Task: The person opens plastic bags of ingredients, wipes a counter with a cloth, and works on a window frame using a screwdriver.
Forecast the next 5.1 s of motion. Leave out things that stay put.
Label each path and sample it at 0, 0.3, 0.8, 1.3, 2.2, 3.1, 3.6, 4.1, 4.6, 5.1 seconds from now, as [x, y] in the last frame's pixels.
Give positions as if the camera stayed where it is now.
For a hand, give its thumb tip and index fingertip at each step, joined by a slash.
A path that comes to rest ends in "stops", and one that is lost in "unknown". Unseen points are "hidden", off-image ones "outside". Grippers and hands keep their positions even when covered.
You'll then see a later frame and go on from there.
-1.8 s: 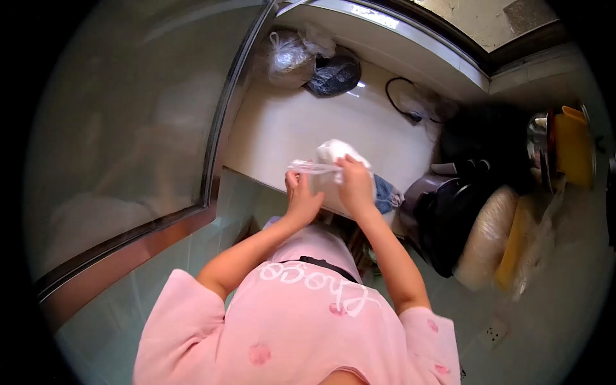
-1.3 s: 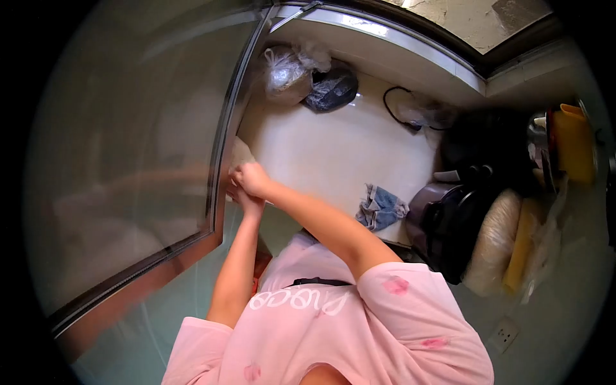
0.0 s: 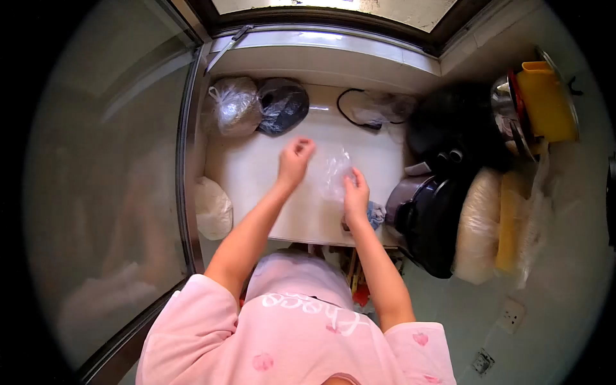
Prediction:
clear bag of brown grains: [236, 106] [236, 106] [238, 106] [244, 113] [243, 187] stops
clear bag of black grains: [282, 106] [282, 106] [282, 106] [282, 106] [282, 106] [274, 105] [282, 114] [283, 134] [335, 199] [313, 219]
thin clear plastic bag: [337, 173] [363, 184] [365, 186] [365, 186] [365, 186] [365, 186] [365, 186] hidden hidden hidden
left hand: [315, 151]/[310, 143] [265, 108]/[257, 90] [223, 87]/[217, 93] [209, 92]/[220, 99] [218, 189]/[227, 201] [266, 98]/[238, 94] [264, 106]/[232, 106] [202, 82]/[211, 91] [284, 185]/[278, 186] [305, 252]/[301, 214]
right hand: [343, 178]/[353, 166] [359, 205]/[376, 190] [307, 179]/[314, 161] [328, 239]/[334, 224] [265, 228]/[270, 209] [293, 86]/[287, 86] [297, 129]/[297, 134] [297, 109]/[300, 113] [346, 203]/[351, 195] [335, 223]/[341, 219]

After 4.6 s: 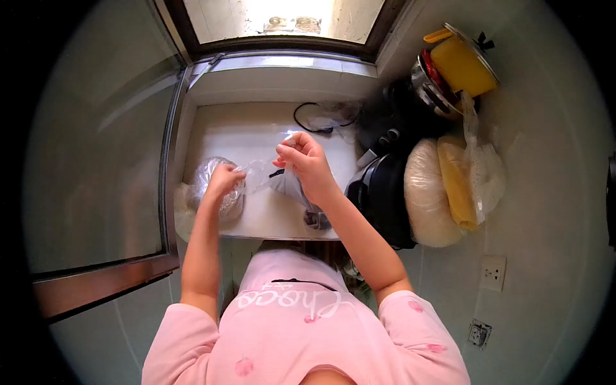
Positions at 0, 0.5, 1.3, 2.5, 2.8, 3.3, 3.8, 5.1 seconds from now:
clear bag of black grains: [289, 181] [269, 195] [269, 225] [269, 214] [269, 214] [269, 221] [266, 220] [273, 205]
left hand: [247, 173]/[242, 176] [258, 209]/[255, 179] [267, 203]/[271, 207] [252, 215]/[248, 218] [249, 191]/[252, 198] [272, 196]/[275, 197] [264, 205]/[268, 206] [264, 215]/[256, 216]
right hand: [280, 147]/[285, 145] [281, 182]/[286, 179] [278, 205]/[280, 204] [285, 177]/[280, 186] [283, 178]/[281, 188] [270, 193]/[263, 186] [279, 204]/[283, 205] [275, 204]/[275, 201]

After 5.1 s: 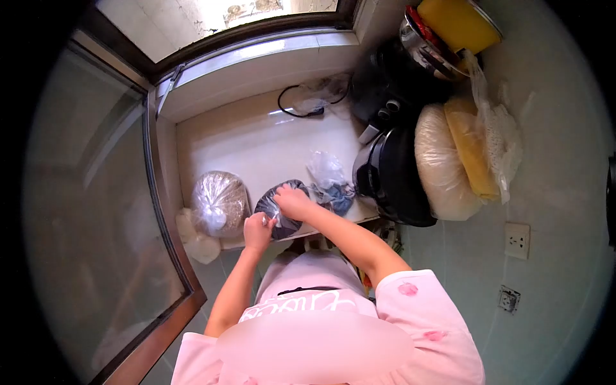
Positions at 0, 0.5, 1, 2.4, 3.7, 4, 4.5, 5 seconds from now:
clear bag of black grains: [281, 210] [280, 220] [280, 220] [280, 220] [305, 231] [294, 225] [281, 228] [266, 248]
thin clear plastic bag: [326, 170] [297, 167] [294, 191] [284, 175] [317, 215] [287, 229] [282, 229] [266, 248]
left hand: [275, 221]/[267, 224] [292, 179]/[277, 172] [236, 184]/[242, 180] [251, 187]/[244, 165] [289, 206]/[294, 210] [272, 205]/[276, 208] [258, 236]/[249, 230] [244, 240]/[242, 241]
right hand: [283, 207]/[282, 203] [305, 197]/[303, 179] [346, 182]/[352, 165] [333, 187]/[341, 151] [338, 247]/[321, 226] [328, 255]/[328, 216] [309, 230]/[302, 198] [290, 242]/[274, 216]

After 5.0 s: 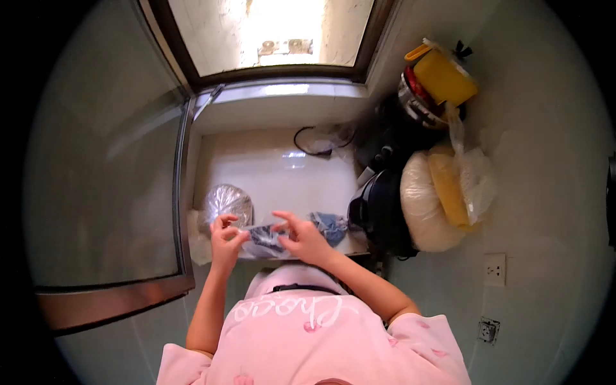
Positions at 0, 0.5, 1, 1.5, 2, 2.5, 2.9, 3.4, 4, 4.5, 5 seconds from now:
clear bag of black grains: [264, 241] [294, 237] [276, 256] [277, 250] [273, 248] [275, 251] [278, 244] [286, 253] [285, 290] [301, 309] [295, 314]
thin clear plastic bag: [263, 243] [294, 236] [276, 253] [277, 247] [273, 246] [274, 247] [277, 241] [284, 249] [282, 282] [298, 298] [294, 304]
left hand: [246, 234]/[244, 236] [280, 237]/[281, 221] [276, 235]/[278, 241] [273, 234]/[274, 240] [273, 240]/[274, 244] [259, 237]/[260, 232] [257, 245]/[252, 247] [281, 245]/[280, 244] [289, 261]/[279, 271] [288, 296]/[298, 279] [293, 288]/[300, 276]
right hand: [284, 239]/[276, 215] [265, 248]/[249, 232] [282, 240]/[278, 236] [284, 242]/[285, 239] [284, 249]/[282, 239] [275, 239]/[274, 244] [290, 218]/[290, 220] [285, 232]/[284, 233] [278, 270]/[284, 260] [305, 294]/[305, 293] [304, 304]/[306, 302]

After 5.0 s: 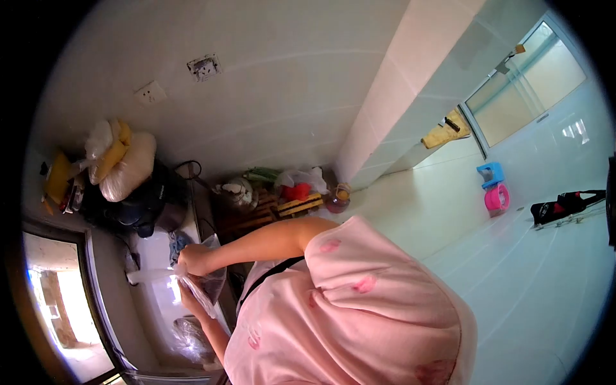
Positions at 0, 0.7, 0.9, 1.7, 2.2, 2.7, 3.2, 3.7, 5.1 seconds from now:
clear bag of black grains: [208, 279] [205, 276] [202, 289] [212, 281] [266, 230] [315, 178] [325, 167] [288, 170] [196, 297]
thin clear plastic bag: [203, 280] [203, 275] [200, 290] [210, 281] [265, 229] [313, 177] [323, 166] [286, 170] [195, 297]
left hand: [190, 282]/[180, 277] [178, 276]/[163, 270] [174, 289]/[164, 282] [171, 279]/[176, 275] [233, 213]/[239, 217] [292, 162]/[293, 161] [302, 149]/[302, 145] [263, 156]/[258, 159] [184, 290]/[175, 287]
right hand: [184, 273]/[187, 271] [173, 279]/[172, 273] [162, 275]/[165, 285] [175, 276]/[168, 278] [244, 210]/[239, 198] [329, 145]/[318, 141] [310, 151]/[308, 145] [263, 162]/[256, 158] [196, 282]/[197, 279]

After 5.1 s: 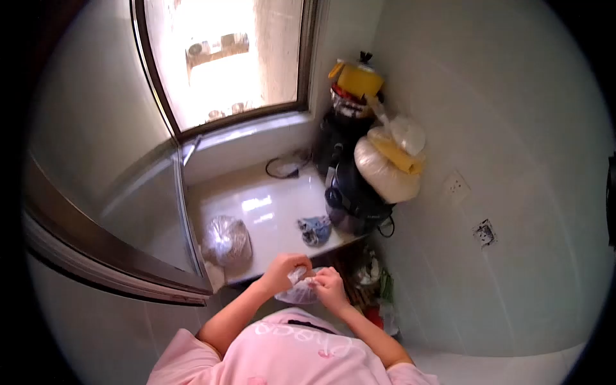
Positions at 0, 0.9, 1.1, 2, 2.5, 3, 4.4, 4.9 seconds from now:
clear bag of black grains: [299, 288] [319, 273] [324, 275] [259, 270] [225, 213] [198, 228] [216, 205] [216, 205]
thin clear plastic bag: [299, 286] [315, 272] [320, 275] [255, 269] [222, 212] [197, 226] [216, 204] [216, 204]
crumpled translucent plastic bag: [292, 164] [292, 164] [292, 164] [292, 164] [292, 164] [292, 164] [296, 192] [309, 232]
black power cord with plug: [268, 169] [268, 169] [268, 169] [268, 169] [268, 169] [268, 169] [286, 170] [283, 181]
left hand: [307, 279]/[308, 270] [317, 283]/[315, 268] [320, 277]/[318, 274] [246, 260]/[247, 257] [208, 206]/[211, 203] [219, 208]/[216, 208] [289, 194]/[289, 193] [290, 233]/[289, 226]
right hand: [311, 283]/[314, 283] [318, 278]/[317, 274] [324, 275]/[323, 272] [347, 277]/[345, 276] [332, 249]/[329, 249] [343, 265]/[341, 264] [307, 207]/[301, 212] [326, 229]/[323, 230]

